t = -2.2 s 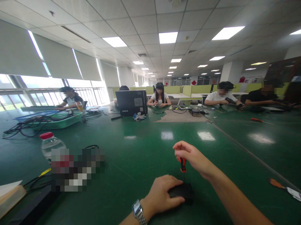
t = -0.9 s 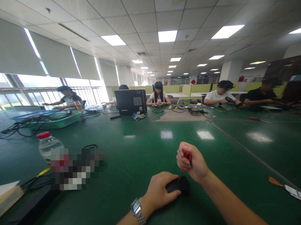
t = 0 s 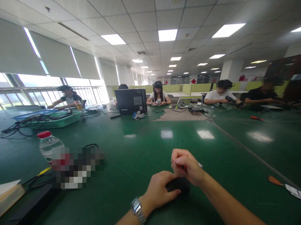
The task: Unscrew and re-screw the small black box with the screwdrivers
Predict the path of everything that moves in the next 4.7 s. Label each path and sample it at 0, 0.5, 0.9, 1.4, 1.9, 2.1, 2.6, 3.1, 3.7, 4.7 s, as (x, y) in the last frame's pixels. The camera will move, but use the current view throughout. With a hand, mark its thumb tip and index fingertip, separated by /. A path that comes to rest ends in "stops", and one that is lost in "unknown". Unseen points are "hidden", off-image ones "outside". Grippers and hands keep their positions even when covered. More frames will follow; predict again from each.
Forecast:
red and black screwdriver: (180, 167) (178, 170) (180, 171) (177, 171) (179, 170) (182, 171) (177, 172) stops
left hand: (179, 194)/(181, 178) (179, 194)/(180, 181) (180, 194)/(182, 183) (176, 194)/(180, 184) (176, 193)/(181, 185) (176, 191)/(180, 188) (176, 193)/(179, 181) stops
right hand: (175, 161)/(177, 165) (173, 165)/(172, 164) (176, 165)/(173, 164) (171, 159)/(176, 164) (174, 159)/(178, 165) (177, 159)/(180, 164) (173, 159)/(169, 158) (170, 161)/(167, 158) (169, 165)/(167, 158) (170, 168)/(165, 162)

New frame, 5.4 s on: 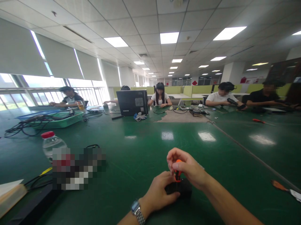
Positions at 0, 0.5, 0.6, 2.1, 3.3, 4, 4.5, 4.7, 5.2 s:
right hand: (172, 166)/(169, 160) (171, 162)/(172, 163) (172, 159)/(173, 168) (173, 156)/(171, 154) (171, 162)/(169, 155) (171, 170)/(168, 162) (172, 170)/(170, 162) (172, 169)/(170, 164) (173, 175)/(170, 169)

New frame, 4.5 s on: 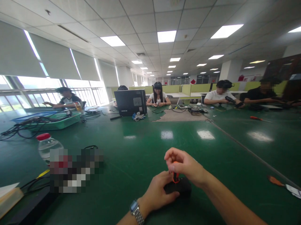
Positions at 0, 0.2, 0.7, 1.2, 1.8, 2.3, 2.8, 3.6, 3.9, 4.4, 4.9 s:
small black box: (179, 189) (179, 189) (179, 190) (179, 189) (178, 188) (178, 188) (179, 189) (179, 189) (179, 188) (178, 188) (170, 175)
red and black screwdriver: (176, 177) (179, 178) hidden hidden (177, 175) (176, 176) (178, 175) (179, 176) (177, 174) (178, 173) (213, 165)
left hand: (178, 196)/(180, 182) (178, 196)/(179, 183) (178, 195)/(178, 186) (178, 196)/(178, 184) (178, 196)/(180, 184) (178, 196)/(180, 183) (179, 196)/(180, 183) (179, 196)/(181, 183) (179, 196)/(180, 183) (178, 196)/(181, 182) (171, 180)/(171, 168)
right hand: (169, 169)/(167, 161) (169, 168)/(168, 163) (170, 174)/(168, 168) (170, 170)/(168, 165) (169, 167)/(167, 159) (169, 167)/(168, 160) (170, 163)/(169, 159) (170, 161)/(168, 158) (169, 163)/(168, 156) (169, 161)/(168, 159) (187, 155)/(191, 154)

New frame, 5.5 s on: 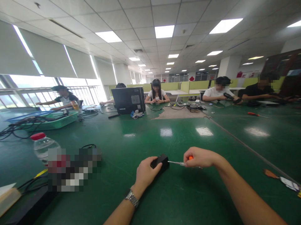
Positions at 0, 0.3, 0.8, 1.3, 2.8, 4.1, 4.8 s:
small black box: (160, 164) (161, 163) (164, 166) (163, 166) (172, 180) stops
red and black screwdriver: (194, 159) (189, 160) (190, 160) (196, 157) (183, 156) stops
thin silver screwdriver: (182, 164) (179, 164) (180, 165) (183, 158) (178, 157) stops
left hand: (160, 163)/(158, 158) (161, 164)/(159, 158) (164, 172)/(163, 159) (165, 171)/(163, 161) (176, 189)/(174, 171) (176, 186)/(174, 172) (176, 186)/(174, 172)
right hand: (188, 165)/(188, 168) (183, 165)/(183, 169) (183, 166)/(181, 164) (187, 160)/(185, 160) (182, 140)/(182, 145) stops

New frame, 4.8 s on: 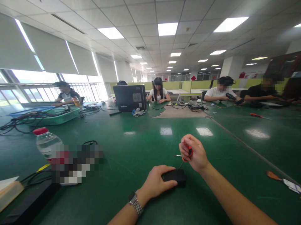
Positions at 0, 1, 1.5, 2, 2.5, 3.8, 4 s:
small black box: (174, 178) (174, 178) (174, 178) (174, 178) (174, 178) (173, 176) (168, 170)
red and black screwdriver: (187, 156) (182, 162) (178, 164) (178, 165) (176, 167) (194, 142) hidden
thin silver screwdriver: (181, 156) (181, 156) (181, 156) (181, 156) (181, 156) (181, 156) (187, 157)
left hand: (177, 184)/(176, 171) (177, 186)/(177, 172) (177, 186)/(177, 171) (177, 185)/(177, 172) (177, 185)/(176, 173) (175, 183)/(174, 167) (170, 174)/(169, 163)
right hand: (186, 139)/(185, 143) (182, 143)/(180, 148) (175, 147)/(175, 148) (174, 148)/(172, 149) (171, 151)/(170, 149) (184, 142)/(182, 140) (189, 156)/(189, 152)

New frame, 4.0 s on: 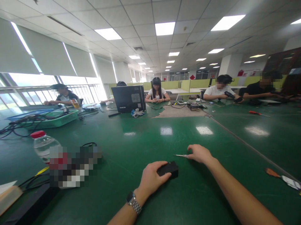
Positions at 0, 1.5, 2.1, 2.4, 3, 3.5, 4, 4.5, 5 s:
small black box: (167, 170) (159, 162) (160, 162) (160, 162) (163, 165) (165, 167) (164, 167) (165, 165) (165, 164)
thin silver screwdriver: (186, 156) (179, 162) (176, 166) (180, 163) (179, 160) (176, 162) (176, 163) hidden hidden
left hand: (170, 174)/(168, 163) (160, 164)/(157, 156) (161, 166)/(159, 157) (161, 165)/(160, 155) (164, 169)/(162, 158) (166, 172)/(165, 160) (166, 172)/(164, 160) (166, 171)/(164, 159) (166, 169)/(164, 161)
right hand: (188, 155)/(188, 151) (185, 164)/(185, 163) (181, 168)/(183, 169) (187, 164)/(187, 164) (187, 159)/(184, 158) (181, 163)/(177, 161) (181, 161)/(181, 161) (176, 161)/(173, 160) (177, 163)/(171, 156)

